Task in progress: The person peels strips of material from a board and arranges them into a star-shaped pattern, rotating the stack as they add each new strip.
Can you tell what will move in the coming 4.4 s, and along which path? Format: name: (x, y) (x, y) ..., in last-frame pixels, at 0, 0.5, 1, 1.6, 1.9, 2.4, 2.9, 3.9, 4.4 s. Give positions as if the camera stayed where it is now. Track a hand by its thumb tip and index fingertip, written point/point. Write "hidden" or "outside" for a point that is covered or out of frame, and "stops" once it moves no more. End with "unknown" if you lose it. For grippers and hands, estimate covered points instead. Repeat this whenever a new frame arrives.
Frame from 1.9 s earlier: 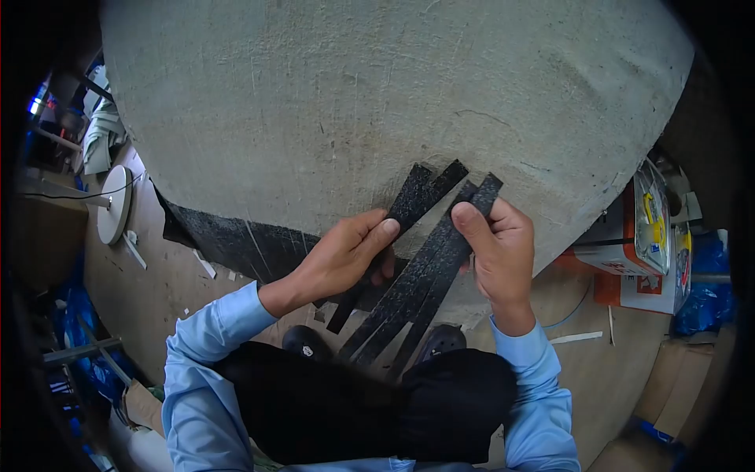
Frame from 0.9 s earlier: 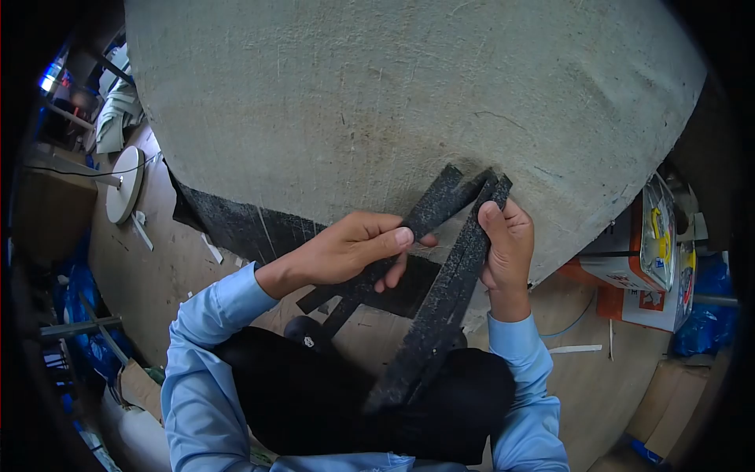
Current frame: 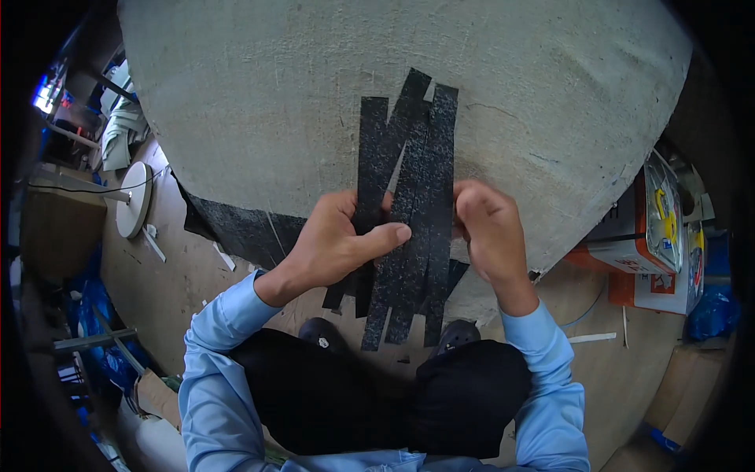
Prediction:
bunch of black speckled strips: (403, 212) (387, 204) (370, 196) (398, 229) (396, 231) (410, 234) (411, 231) (393, 228) (374, 232)
black speckled strip: hidden (427, 182) (566, 185) (530, 150) (509, 149) (533, 156) (547, 163) (567, 176) (596, 165)
black speckled strip: hidden hidden hidden hidden hidden hidden hidden (456, 268) (522, 232)
left hand: (406, 232)/(392, 228) (396, 212)/(387, 207) (381, 212)/(373, 209) (401, 246)/(399, 243) (405, 248)/(402, 244) (419, 256)/(406, 251) (418, 258)/(401, 248) (403, 241)/(388, 240) (390, 246)/(378, 239)
right hand: (451, 194)/(436, 207) (419, 237)/(409, 243) (531, 216)/(515, 195) (465, 162)/(471, 149) (468, 157)/(464, 161) (462, 167)/(466, 169) (461, 175)/(491, 129) (528, 189)/(524, 176) (516, 178)/(510, 159)

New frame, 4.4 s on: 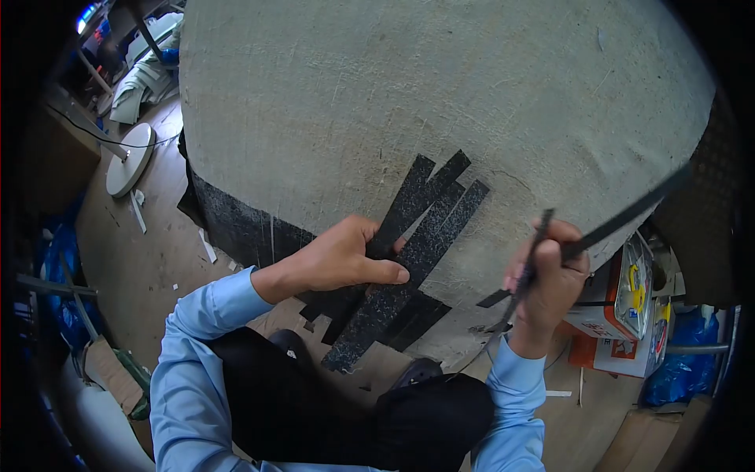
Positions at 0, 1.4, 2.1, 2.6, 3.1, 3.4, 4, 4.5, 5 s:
bunch of black speckled strips: (393, 260) (398, 267) (386, 231) (407, 218) (358, 245) (336, 252) (179, 273) (327, 256) (324, 250)
black speckled strip: (590, 238) (554, 233) (395, 222) hidden hidden hidden hidden hidden hidden
black speckled strip: (525, 281) (396, 286) hidden hidden hidden hidden hidden hidden hidden
left hand: (406, 275)/(394, 267) (409, 271)/(400, 285) (388, 243)/(384, 249) (338, 178)/(387, 221) (341, 237)/(370, 222) (315, 281)/(351, 237) (161, 284)/(189, 254) (306, 248)/(346, 239) (315, 248)/(341, 238)
right hand: (530, 238)/(525, 223) (537, 263)/(493, 273) (396, 265)/(392, 256) (430, 263)/(429, 235) (378, 270)/(396, 216) (357, 272)/(365, 211) (463, 258)/(446, 248) (440, 325)/(458, 318) (414, 306)/(443, 310)

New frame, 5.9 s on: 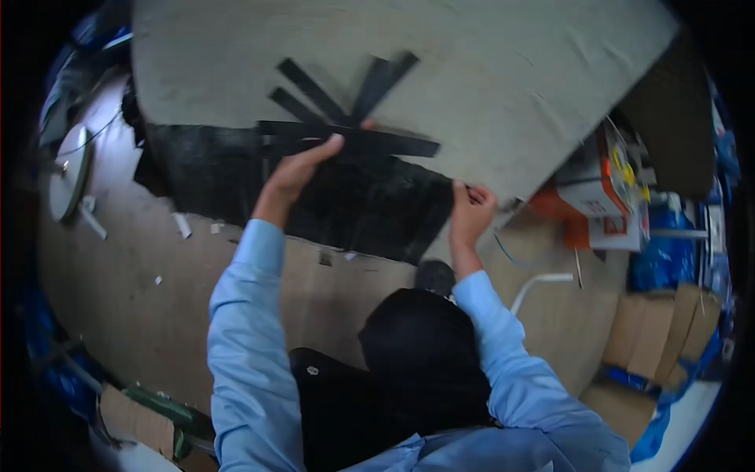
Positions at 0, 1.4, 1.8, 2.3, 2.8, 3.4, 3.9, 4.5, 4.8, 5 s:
bunch of black speckled strips: (346, 139) (341, 140) (340, 138) (343, 140) (344, 138) (286, 163) (273, 180) (243, 189) (268, 206) (265, 209)
black speckled strip: (436, 224) (436, 224) (440, 221) (433, 236) (511, 125) (347, 162) (404, 218) hidden hidden hidden
left hand: (342, 133)/(366, 132) (326, 141)/(339, 143) (322, 140)/(334, 140) (330, 139)/(344, 139) (340, 134)/(360, 132) (269, 164)/(294, 156) (267, 182)/(291, 169) (243, 198)/(253, 191) (269, 214)/(281, 209) (266, 217)/(279, 210)
right hand: (460, 182)/(476, 187) (419, 240)/(428, 240) (419, 239)/(430, 243) (427, 245)/(431, 246) (485, 199)/(478, 207) (389, 221)/(382, 235) (402, 205)/(399, 224) (415, 202)/(413, 202) (435, 193)/(441, 175) (434, 189)/(442, 173)

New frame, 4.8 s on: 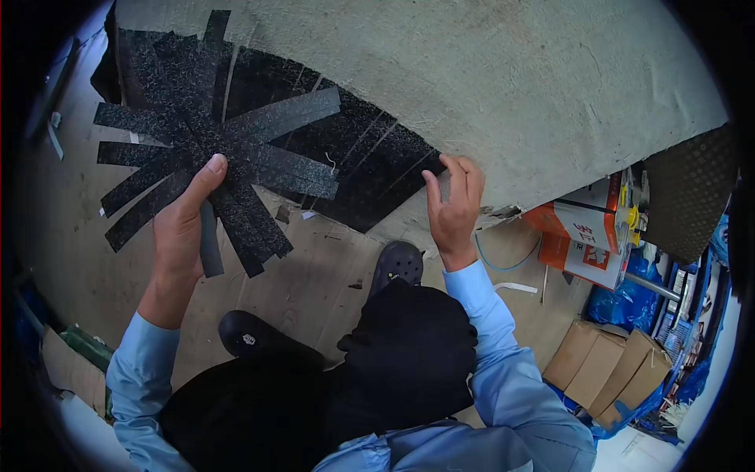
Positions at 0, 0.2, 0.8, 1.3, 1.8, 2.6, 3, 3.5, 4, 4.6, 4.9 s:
bunch of black speckled strips: (212, 147) (207, 151) (213, 157) (272, 132) (263, 140) (221, 206) (181, 223) (190, 226) (193, 228) (199, 229) (272, 147)
black speckled strip: (399, 194) (399, 194) (399, 194) (391, 199) (354, 270) (247, 198) hidden hidden hidden hidden hidden
black speckled strip: hidden hidden hidden hidden hidden hidden (379, 185) (379, 185) (370, 188) (368, 190) (358, 205)
left hand: (210, 159)/(229, 154) (204, 163)/(226, 155) (217, 169)/(239, 163) (271, 156)/(282, 152) (270, 163)/(277, 171) (198, 227)/(231, 202) (154, 247)/(176, 228) (163, 251)/(182, 232) (165, 249)/(186, 229) (174, 246)/(197, 226) (237, 168)/(265, 164)
right hand: (432, 174)/(447, 156) (431, 170)/(448, 154) (431, 167)/(444, 156) (436, 184)/(438, 179) (497, 141)/(502, 95) (319, 133)/(318, 113) (398, 167)/(397, 154) (413, 157)/(428, 137) (408, 161)/(413, 146) (411, 155)/(417, 144) (409, 178)/(413, 170)

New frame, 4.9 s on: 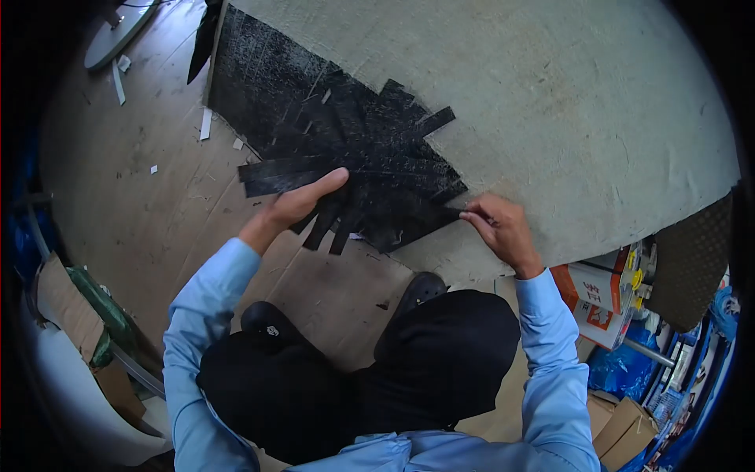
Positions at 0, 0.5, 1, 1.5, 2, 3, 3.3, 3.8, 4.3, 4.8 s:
bunch of black speckled strips: (360, 165) (353, 169) (350, 238) (326, 226) (348, 250) (293, 237) (291, 236) (292, 240) (283, 240) (292, 244)
black speckled strip: (425, 231) (430, 241) (359, 235) (404, 252) (353, 240) hidden hidden hidden hidden hidden
left hand: (328, 174)/(347, 178) (335, 172)/(358, 179) (343, 256)/(355, 257) (308, 235)/(327, 239) (346, 265)/(348, 258) (288, 249)/(298, 247) (288, 248)/(297, 246) (287, 252)/(297, 249) (280, 249)/(293, 248) (286, 253)/(299, 253)
right hand: (467, 219)/(472, 213) (532, 223)/(544, 213) (382, 147)/(381, 125) (486, 164)/(486, 176) (378, 168)/(395, 163) (450, 181)/(464, 166) (450, 181)/(467, 166) (449, 181)/(467, 163) (451, 177)/(466, 164) (453, 172)/(465, 162)

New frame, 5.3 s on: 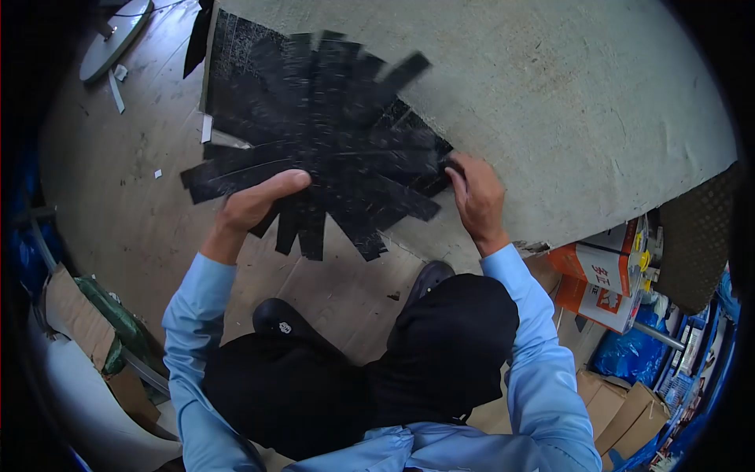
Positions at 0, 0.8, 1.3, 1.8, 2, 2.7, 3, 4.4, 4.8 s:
bunch of black speckled strips: (316, 153) (360, 155) (324, 218) (309, 234) (254, 205) (259, 205) (257, 194) (361, 230) (320, 222)
black speckled strip: (413, 201) (378, 206) (343, 221) (332, 221) hidden hidden hidden hidden hidden
black speckled strip: hidden hidden hidden hidden (402, 179) (402, 179) (400, 180) (367, 245) hidden
left hand: (288, 176)/(313, 176) (349, 171)/(365, 178) (309, 239)/(336, 237) (284, 262)/(306, 257) (245, 241)/(264, 221) (249, 238)/(264, 228) (245, 224)/(260, 214) (337, 255)/(348, 242) (293, 254)/(315, 239)
right hand: (456, 171)/(459, 159) (489, 152)/(497, 140) (413, 151)/(418, 141) (438, 144)/(410, 123) (442, 140)/(447, 123) (429, 148)/(437, 136) (431, 149)/(436, 142) (338, 165)/(313, 144) (403, 39)/outside

